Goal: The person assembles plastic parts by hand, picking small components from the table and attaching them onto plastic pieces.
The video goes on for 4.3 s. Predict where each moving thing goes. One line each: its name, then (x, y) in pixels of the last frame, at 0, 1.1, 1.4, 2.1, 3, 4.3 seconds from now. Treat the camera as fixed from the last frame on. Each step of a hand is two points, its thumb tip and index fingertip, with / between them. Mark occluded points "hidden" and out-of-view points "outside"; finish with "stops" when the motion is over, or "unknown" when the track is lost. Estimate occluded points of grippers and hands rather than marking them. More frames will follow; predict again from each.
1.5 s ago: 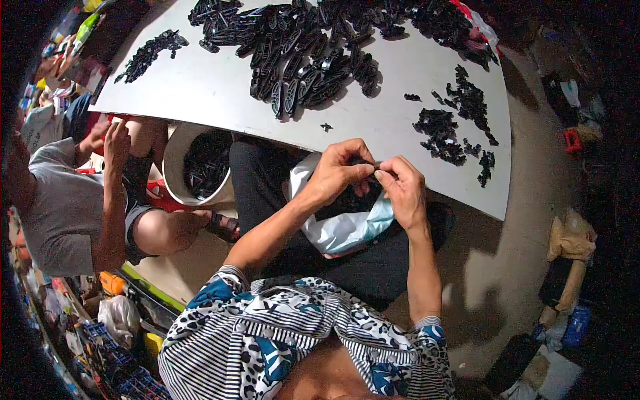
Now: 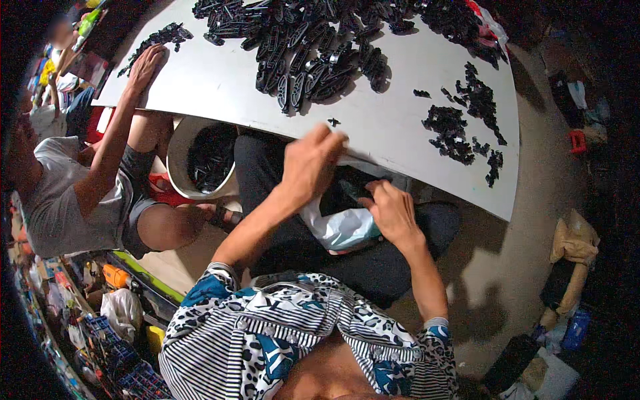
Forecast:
black oval plastic shell: hidden (363, 138) (371, 142) (377, 158) hidden hidden
small black plastic clip: hidden (401, 136) (398, 144) (388, 157) hidden hidden
left hand: (337, 152)/(341, 140) (366, 134)/(364, 125) (373, 141)/(372, 132) (385, 163)/(386, 154) (356, 142)/(357, 137) (401, 131)/(403, 118)
right hand: (370, 195)/(375, 194) (406, 142)/(409, 137) (404, 149)/(406, 145) (388, 159)/(393, 156) (417, 163)/(423, 161) (455, 138)/(459, 136)

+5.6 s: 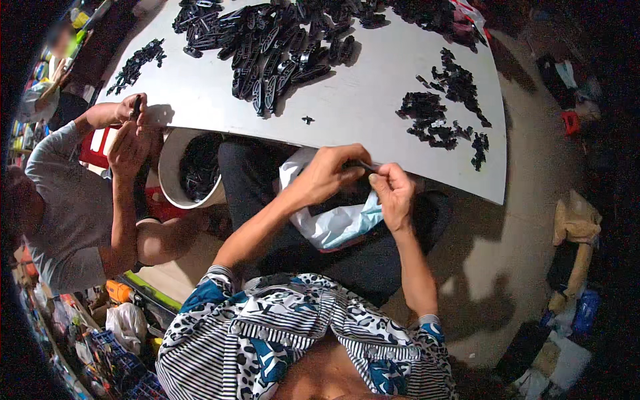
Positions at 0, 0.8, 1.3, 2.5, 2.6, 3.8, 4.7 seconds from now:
black oval plastic shell: (312, 74) (319, 73) (339, 73) (369, 165) (368, 166) hidden hidden
small black plastic clip: hidden hidden (442, 123) (381, 167) (380, 169) hidden hidden
black oval plastic shell: hidden hidden hidden (300, 76) (300, 76) (315, 66) (378, 150)
small black plastic clip: hidden hidden hidden hidden hidden (457, 125) (442, 146)
left hand: (361, 175)/(364, 167) (315, 71)/(317, 65) (350, 80)/(339, 66) (374, 167)/(373, 159) (373, 171)/(371, 164) (316, 70)/(313, 60) (379, 151)/(378, 138)
right hand: (369, 173)/(374, 176) (439, 125)/(446, 121) (446, 119)/(446, 115) (377, 172)/(386, 172) (376, 175)/(385, 175) (456, 129)/(461, 128) (444, 147)/(443, 144)

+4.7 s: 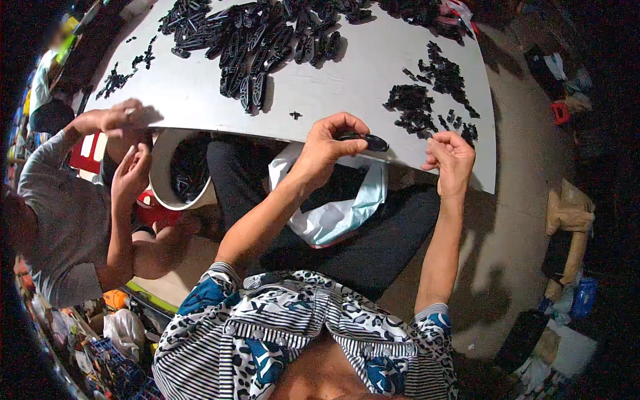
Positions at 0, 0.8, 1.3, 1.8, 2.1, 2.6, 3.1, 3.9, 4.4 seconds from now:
black oval plastic shell: (366, 142) (350, 153) (354, 165) (355, 172) (354, 172) (351, 180) hidden hidden hidden
small black plastic clip: (430, 138) (370, 156) hidden hidden hidden hidden hidden hidden hidden
black oval plastic shell: hidden hidden hidden hidden hidden hidden hidden (269, 81) (358, 161)
small black plastic clip: hidden hidden hidden hidden hidden hidden hidden (436, 153) (416, 169)
left hand: (367, 144)/(366, 132) (366, 164)/(366, 150) (362, 164)/(360, 161) (354, 151)/(363, 163) (357, 155)/(362, 166) (354, 178)/(354, 176) (311, 166)/(315, 155) (269, 85)/(264, 77) (356, 157)/(354, 154)
right hand: (432, 139)/(432, 136) (373, 161)/(380, 156) (370, 173)/(377, 170) (369, 175)/(379, 174) (367, 174)/(377, 176) (361, 184)/(371, 182) (362, 188)/(367, 185) (438, 157)/(441, 152) (417, 174)/(424, 165)

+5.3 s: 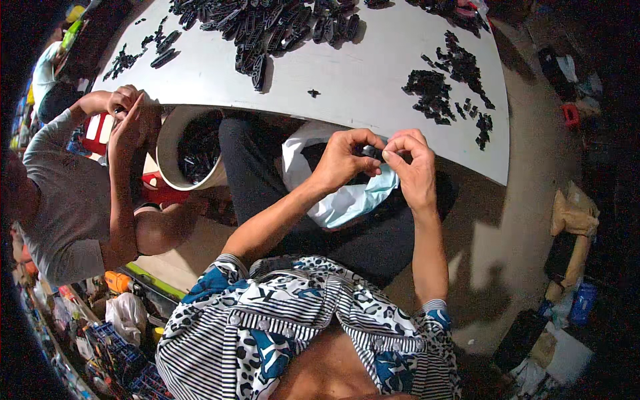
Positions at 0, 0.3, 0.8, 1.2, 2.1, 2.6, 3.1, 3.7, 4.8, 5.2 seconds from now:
black oval plastic shell: (370, 153) (369, 159) (365, 162) (343, 167) hidden hidden hidden hidden hidden hidden
black oval plastic shell: hidden hidden hidden hidden (276, 72) (376, 144) (369, 163) (372, 164) hidden hidden
small black plastic clip: hidden hidden hidden hidden (437, 135) (416, 150) (385, 158) hidden hidden hidden
left hand: (379, 164)/(382, 150) (375, 160)/(374, 157) (368, 160)/(365, 157) (345, 170)/(348, 159) (278, 82)/(275, 79) (376, 147)/(381, 148) (371, 138)/(382, 147) (371, 141)/(378, 156) (323, 72)/(328, 56) (328, 31)/(326, 24)
right hand: (385, 155)/(391, 154) (379, 160)/(384, 159) (371, 168)/(375, 163) (378, 166)/(383, 161) (442, 138)/(445, 137) (419, 156)/(424, 149) (389, 162)/(391, 159) (385, 163)/(390, 160) (414, 144)/(415, 134) (434, 127)/(438, 117)

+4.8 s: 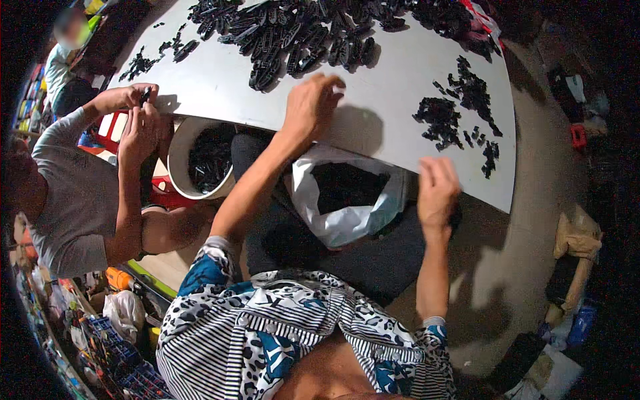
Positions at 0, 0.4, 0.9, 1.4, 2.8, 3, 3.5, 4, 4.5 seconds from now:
black oval plastic shell: hidden hidden (343, 62) (382, 163) (383, 179) (381, 180) (380, 187) hidden hidden
small black plastic clip: hidden (440, 149) (450, 155) (421, 173) (395, 180) hidden hidden hidden hidden
left hand: (333, 96)/(339, 79) (340, 53)/(338, 45) (340, 68)/(340, 55) (377, 152)/(387, 155) (386, 188)/(391, 176) (386, 191)/(391, 180) (383, 187)/(380, 187) (352, 181)/(352, 175) (357, 48)/(368, 41)
right hand: (419, 169)/(421, 160) (439, 152)/(444, 143) (447, 158)/(454, 155) (423, 179)/(430, 170) (396, 180)/(400, 180) (394, 184)/(398, 183) (387, 190)/(392, 187) (363, 196)/(365, 190) (425, 142)/(429, 131)

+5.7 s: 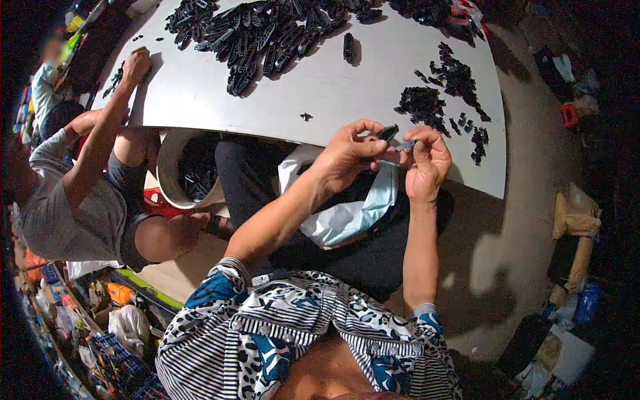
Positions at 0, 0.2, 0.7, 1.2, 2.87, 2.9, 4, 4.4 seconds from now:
black oval plastic shell: (383, 136) (386, 136) (380, 136) (384, 150) hidden hidden hidden hidden
small black plastic clip: (406, 146) (402, 149) (393, 153) (371, 149) hidden hidden hidden hidden
black oval plastic shell: (348, 47) (348, 47) (348, 47) (348, 47) (348, 47) (348, 47) (399, 83) (402, 103)
small black plastic clip: hidden hidden hidden hidden hidden hidden (458, 119) (446, 114)
left hand: (382, 141)/(383, 129) (391, 151)/(389, 131) (388, 153)/(384, 126) (381, 162)/(384, 141) (348, 203)/(353, 195) (352, 204)/(359, 196) (391, 80)/(395, 77) (400, 99)/(407, 95)
right hand: (421, 141)/(416, 140) (411, 145)/(410, 143) (398, 153)/(404, 147) (404, 150)/(412, 146) (445, 152)/(450, 147) (452, 146)/(457, 141) (468, 126)/(465, 119) (450, 115)/(448, 112)

